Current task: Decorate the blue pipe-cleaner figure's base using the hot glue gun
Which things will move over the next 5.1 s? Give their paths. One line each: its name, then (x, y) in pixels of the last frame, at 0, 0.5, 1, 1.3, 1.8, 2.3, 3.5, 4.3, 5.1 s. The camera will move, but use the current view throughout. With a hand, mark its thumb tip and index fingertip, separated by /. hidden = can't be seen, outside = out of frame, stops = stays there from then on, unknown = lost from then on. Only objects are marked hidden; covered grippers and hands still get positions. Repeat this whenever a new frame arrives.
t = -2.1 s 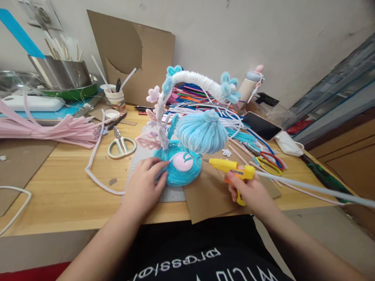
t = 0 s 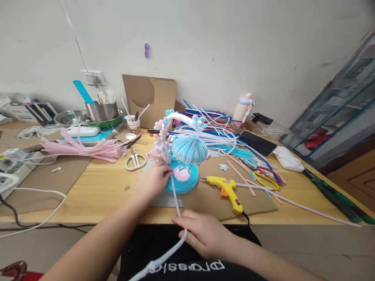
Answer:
long white pipe cleaner: (179, 244) (186, 245) (203, 239) (207, 239) (207, 239) (207, 239) (210, 236) (216, 220) (235, 222)
left hand: (171, 172)/(173, 173) (172, 173)/(177, 173) (173, 173)/(177, 174) (174, 173)/(176, 175) (175, 173)/(176, 175) (166, 174)/(173, 173) (168, 181)/(179, 178) (173, 184)/(182, 184) (176, 189)/(186, 186)
right hand: (181, 235)/(172, 226) (189, 233)/(180, 223) (207, 220)/(195, 212) (210, 216)/(198, 209) (209, 218)/(198, 210) (209, 217)/(197, 210) (210, 217)/(199, 210) (216, 204)/(208, 202) (221, 203)/(214, 206)

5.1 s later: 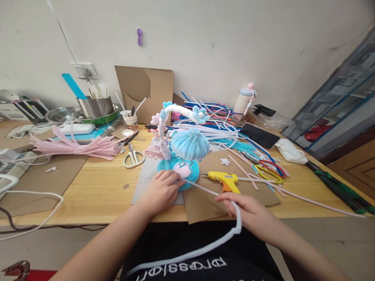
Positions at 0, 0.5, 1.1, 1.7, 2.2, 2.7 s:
long white pipe cleaner: (238, 219) (280, 171) (222, 136) (216, 168) (200, 175) (199, 170)
right hand: (224, 200)/(216, 202) (250, 158)/(244, 159) (228, 132)/(225, 131) (211, 174)/(210, 171) (204, 173)/(206, 176) (199, 169)/(201, 171)

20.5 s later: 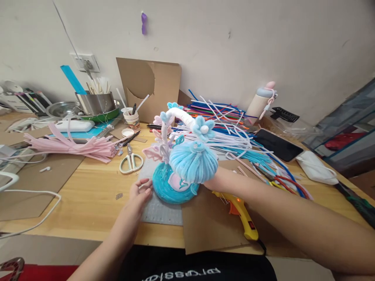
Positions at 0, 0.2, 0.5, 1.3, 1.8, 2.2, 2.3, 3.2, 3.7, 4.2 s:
yellow hot glue gun: (238, 208) (238, 208) (238, 208) (238, 208) (234, 201) (245, 190) (248, 192) (216, 166) (204, 179) (205, 181)
blue pipe-cleaner lamp figure: (185, 162) (176, 158) (174, 155) (173, 156) (175, 154) (173, 155) (175, 154) (179, 153) (181, 153) (182, 155)
left hand: (152, 184)/(146, 180) (152, 175)/(149, 167) (166, 178)/(167, 171) (182, 184)/(186, 179) (183, 183)/(189, 179) (182, 183)/(183, 178) (182, 183)/(181, 179) (180, 190)/(184, 185) (181, 197)/(185, 186) (180, 199)/(184, 186)

